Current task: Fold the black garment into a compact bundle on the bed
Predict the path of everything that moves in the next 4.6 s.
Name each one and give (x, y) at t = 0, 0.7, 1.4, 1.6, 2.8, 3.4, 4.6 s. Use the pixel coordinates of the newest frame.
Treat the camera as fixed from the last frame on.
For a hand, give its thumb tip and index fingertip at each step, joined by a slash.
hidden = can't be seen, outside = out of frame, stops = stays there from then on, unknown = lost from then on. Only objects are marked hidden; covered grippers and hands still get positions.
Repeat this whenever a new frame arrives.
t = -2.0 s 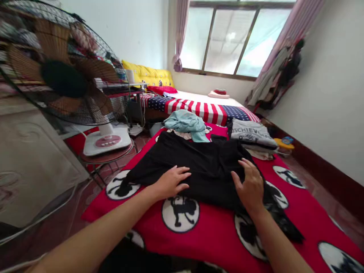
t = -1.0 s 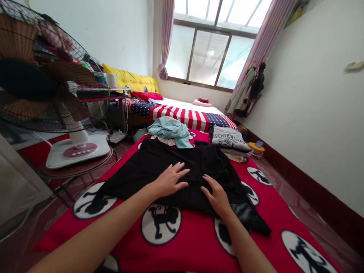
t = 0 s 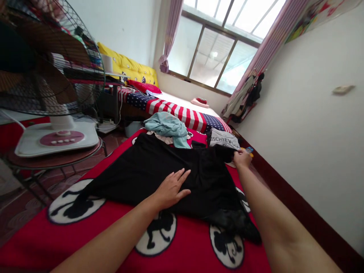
black garment: (175, 177) (175, 179) (183, 180) (178, 180) (179, 179) (179, 179) (171, 177)
left hand: (190, 192)/(190, 172) (141, 151)/(139, 143) (154, 161)/(165, 162) (138, 157)/(147, 161) (145, 179)/(149, 165) (160, 174)/(162, 164) (199, 178)/(200, 172)

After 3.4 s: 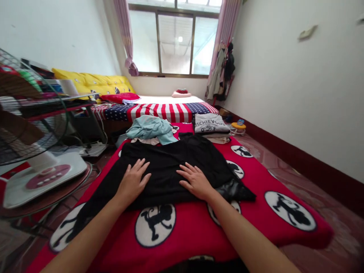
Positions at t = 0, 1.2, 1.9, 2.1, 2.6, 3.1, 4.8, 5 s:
black garment: (168, 173) (162, 173) (162, 174) (162, 174) (162, 174) (163, 177) (159, 177) (165, 176)
left hand: (150, 174)/(151, 164) (188, 165)/(189, 159) (196, 175)/(198, 169) (198, 176)/(197, 164) (191, 168)/(184, 159) (188, 163)/(185, 158) (177, 165)/(176, 154) (177, 166)/(178, 156)
right hand: (180, 182)/(176, 172) (222, 174)/(221, 175) (222, 175)/(219, 170) (213, 179)/(211, 168) (213, 176)/(211, 173) (193, 136)/(191, 135) (235, 158)/(234, 164) (221, 177)/(214, 169)

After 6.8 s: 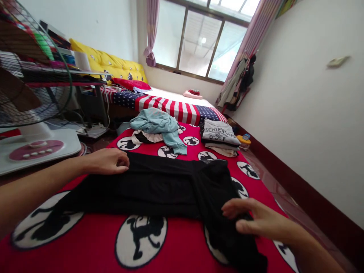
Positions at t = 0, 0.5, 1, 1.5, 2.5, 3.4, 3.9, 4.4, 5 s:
black garment: (162, 188) (165, 185) (163, 188) (163, 188) (163, 197) (169, 190) (161, 185) (161, 187) (166, 187)
left hand: (125, 169)/(127, 168) (206, 185)/(207, 163) (207, 193)/(209, 181) (148, 164)/(146, 154) (211, 266)/(228, 215) (170, 207)/(169, 193) (129, 157)/(124, 146) (113, 157)/(109, 151) (119, 154)/(116, 144)
right hand: (234, 224)/(223, 211) (229, 165)/(225, 161) (214, 168)/(211, 158) (208, 176)/(206, 165) (256, 228)/(245, 217) (223, 214)/(209, 201) (211, 162)/(211, 167) (215, 176)/(215, 175) (220, 171)/(220, 171)

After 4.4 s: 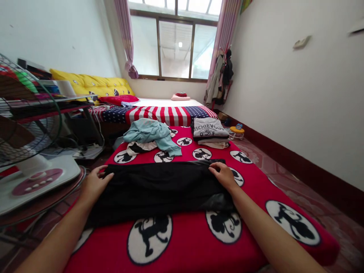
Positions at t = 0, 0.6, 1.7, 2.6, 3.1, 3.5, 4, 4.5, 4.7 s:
black garment: (162, 190) (167, 189) (170, 189) (190, 182) (207, 182) stops
left hand: (112, 172)/(107, 167) (117, 168)/(112, 160) (115, 180)/(105, 171) (159, 163)/(159, 153) (188, 178)/(184, 167) (194, 185)/(187, 167) (176, 170)/(174, 166) (167, 167)/(184, 165) (170, 169)/(189, 165)
right hand: (209, 168)/(209, 167) (214, 163)/(214, 163) (196, 175)/(192, 167) (183, 164)/(186, 153) (227, 170)/(231, 160) (206, 166)/(208, 155) (214, 164)/(216, 154) (188, 163)/(197, 169) (182, 168)/(196, 171)

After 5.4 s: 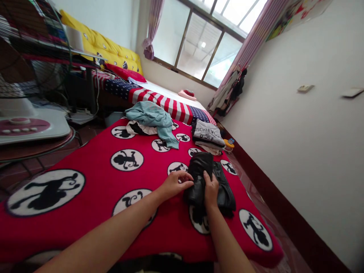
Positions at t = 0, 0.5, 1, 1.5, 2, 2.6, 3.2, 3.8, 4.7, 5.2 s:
black garment: (209, 184) (211, 182) (209, 183) (209, 182) (210, 183) (209, 182) (208, 182) (208, 182) (242, 175) (229, 141)
left hand: (194, 183)/(194, 182) (197, 190)/(197, 171) (196, 191)/(197, 172) (196, 191)/(197, 173) (196, 192)/(198, 173) (196, 191)/(197, 173) (190, 185)/(196, 172) (191, 183)/(196, 172) (190, 182)/(192, 168) (187, 181)/(190, 169)
right hand: (206, 171)/(203, 170) (206, 184)/(206, 184) (204, 183)/(202, 188) (205, 185)/(204, 187) (207, 186)/(204, 186) (207, 186)/(204, 184) (196, 181)/(208, 172) (195, 183)/(205, 174) (259, 167)/(259, 165) (254, 123)/(252, 123)

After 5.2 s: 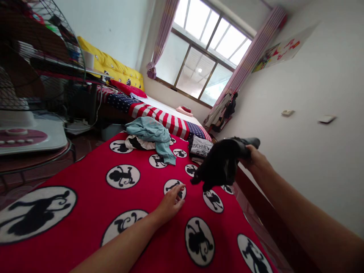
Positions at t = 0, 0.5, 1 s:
black garment: (225, 161) (210, 134) (205, 148)
left hand: (183, 200)/(187, 187) (182, 205)/(187, 188) (179, 204)/(185, 201)
right hand: (246, 144)/(245, 144) (214, 136)/(212, 136) (181, 179)/(180, 180)

